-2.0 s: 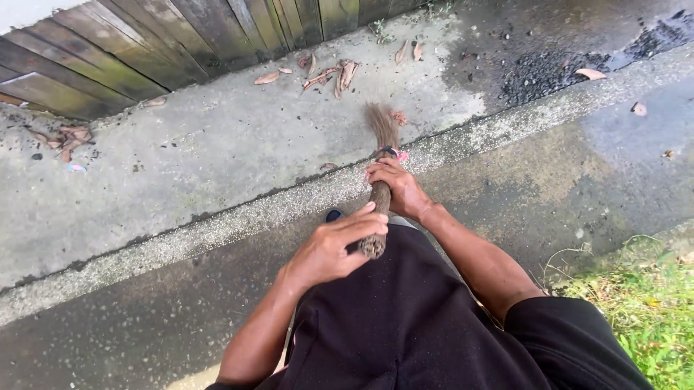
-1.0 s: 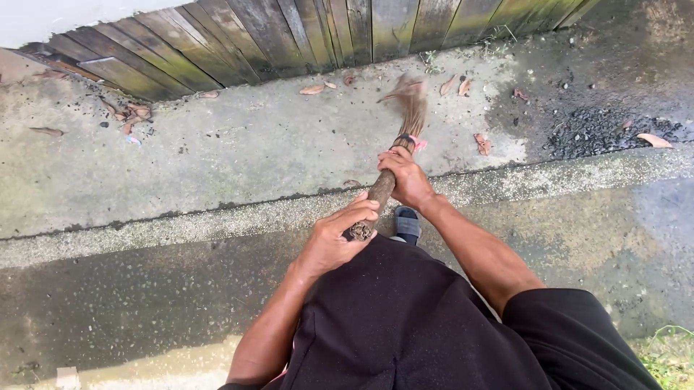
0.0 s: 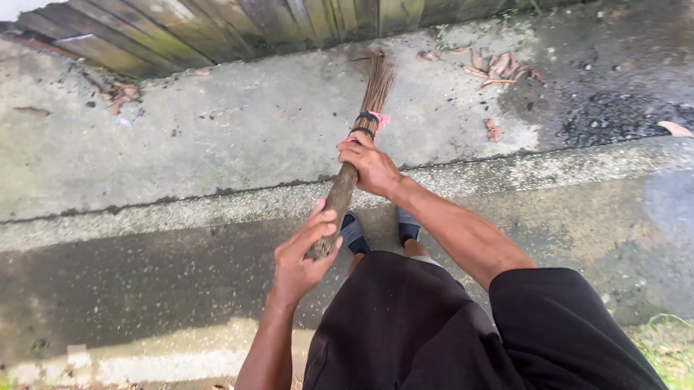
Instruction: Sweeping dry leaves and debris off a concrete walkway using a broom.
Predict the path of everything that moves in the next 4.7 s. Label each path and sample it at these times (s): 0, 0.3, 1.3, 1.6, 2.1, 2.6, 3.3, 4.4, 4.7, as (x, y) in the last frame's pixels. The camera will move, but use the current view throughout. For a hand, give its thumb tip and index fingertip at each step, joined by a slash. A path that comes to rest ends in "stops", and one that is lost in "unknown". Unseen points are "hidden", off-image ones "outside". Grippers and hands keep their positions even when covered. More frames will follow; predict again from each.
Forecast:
stick broom with wooden handle: (356, 154) (342, 147) (506, 191) (540, 180) (482, 173) (294, 223) (138, 248) (6, 170) outside
small pile of dry leaves: (494, 68) (494, 68) (494, 68) (526, 66) (515, 68) stops
left hand: (345, 239)/(338, 227) (335, 231)/(332, 214) (475, 248)/(496, 237) (496, 272)/(532, 272) (473, 240)/(489, 228) (302, 324)/(292, 314) (99, 350)/(90, 341) outside outside
right hand: (349, 170)/(340, 164) (334, 162)/(329, 156) (478, 199)/(479, 187) (498, 183)/(504, 175) (459, 176)/(460, 166) (299, 213)/(289, 210) (186, 243)/(157, 223) (73, 170)/(47, 172) (9, 217)/outside

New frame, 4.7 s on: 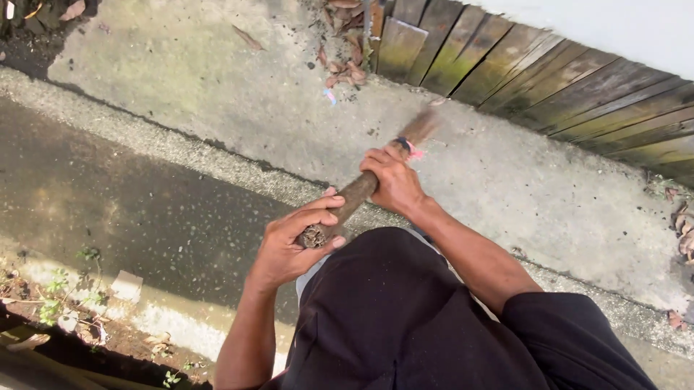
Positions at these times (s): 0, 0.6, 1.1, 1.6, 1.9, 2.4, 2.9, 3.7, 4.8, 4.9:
stick broom with wooden handle: (374, 175) (270, 166) (202, 60) (124, 9) (100, 13) outside outside outside outside outside
large pile of dry brown leaves: (344, 60) (344, 60) (344, 60) outside outside outside (343, 61) stops
left hand: (346, 239)/(338, 222) (213, 213)/(204, 194) (141, 98)/(133, 82) (9, 31)/outside outside outside outside outside outside outside
right hand: (375, 184)/(363, 174) (297, 173)/(283, 164) (219, 88)/(204, 77) (159, 42)/(143, 27) (145, 52)/(125, 33) outside outside outside outside outside

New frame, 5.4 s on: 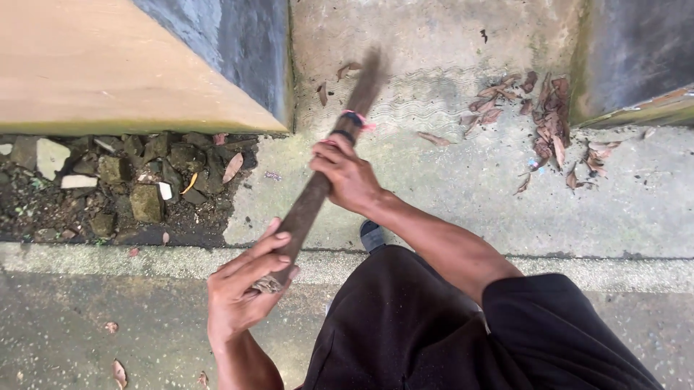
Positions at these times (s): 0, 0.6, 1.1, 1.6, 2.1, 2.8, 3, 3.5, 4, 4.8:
stick broom with wooden handle: (327, 171) (380, 208) (314, 218) (385, 219) (279, 200) (356, 203) (426, 225) (542, 225) (438, 88) (513, 124)
large pile of dry brown leaves: (545, 125) (545, 125) (545, 125) (545, 125) (545, 125) (545, 125) (545, 125) (689, 206) (675, 124) (626, 91)
left hand: (295, 279)/(286, 258) (367, 296)/(359, 284) (314, 303)/(304, 295) (343, 295)/(343, 282) (264, 296)/(254, 279) (323, 293)/(320, 280) (388, 289)/(388, 274) (504, 304)/(526, 300) (426, 180)/(431, 172) (465, 162)/(477, 146)
right hand: (323, 177)/(311, 167) (379, 211)/(365, 209) (317, 221)/(303, 221) (384, 212)/(377, 209) (275, 211)/(265, 205) (348, 200)/(338, 196) (406, 226)/(399, 220) (509, 213)/(510, 210) (404, 96)/(403, 90) (478, 140)/(476, 134)

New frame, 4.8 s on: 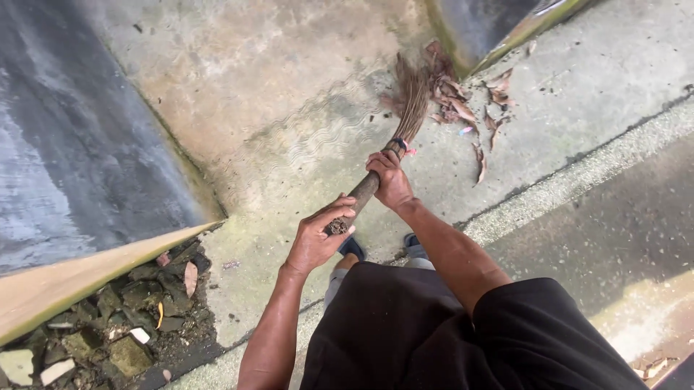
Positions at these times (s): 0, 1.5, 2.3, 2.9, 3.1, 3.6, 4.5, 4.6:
stick broom with wooden handle: (387, 158) (533, 189) (523, 244) (552, 255) (529, 214) (543, 188) (546, 237) (532, 219)
large pile of dry brown leaves: (455, 100) (555, 135) (518, 147) (518, 139) stops
left hand: (357, 229)/(357, 214) (517, 272)/(531, 257) (547, 341)/(544, 324) (604, 370)/(602, 358) (572, 313)/(570, 303) (579, 282)/(575, 259) (567, 352)/(570, 339) (550, 331)/(554, 320)
right hand: (374, 173)/(368, 171) (499, 194)/(491, 195) (487, 242)/(481, 245) (500, 239)/(499, 242) (484, 206)/(480, 204) (501, 188)/(497, 187) (505, 230)/(500, 230) (492, 218)/(489, 215)

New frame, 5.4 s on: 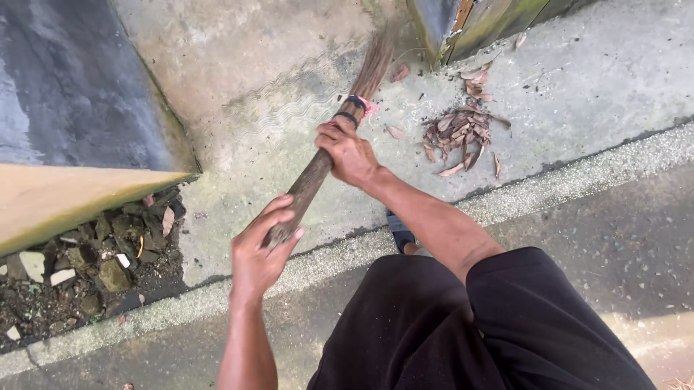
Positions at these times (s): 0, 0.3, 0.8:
stick broom with wooden handle: (334, 143) (395, 189) (328, 223)
large pile of dry brown leaves: (461, 130) (465, 132) (466, 195)
left hand: (304, 233)/(293, 215) (360, 258)/(353, 241) (329, 326)/(318, 312)
right hand: (336, 158)/(319, 149) (393, 195)/(380, 187) (323, 225)/(314, 222)

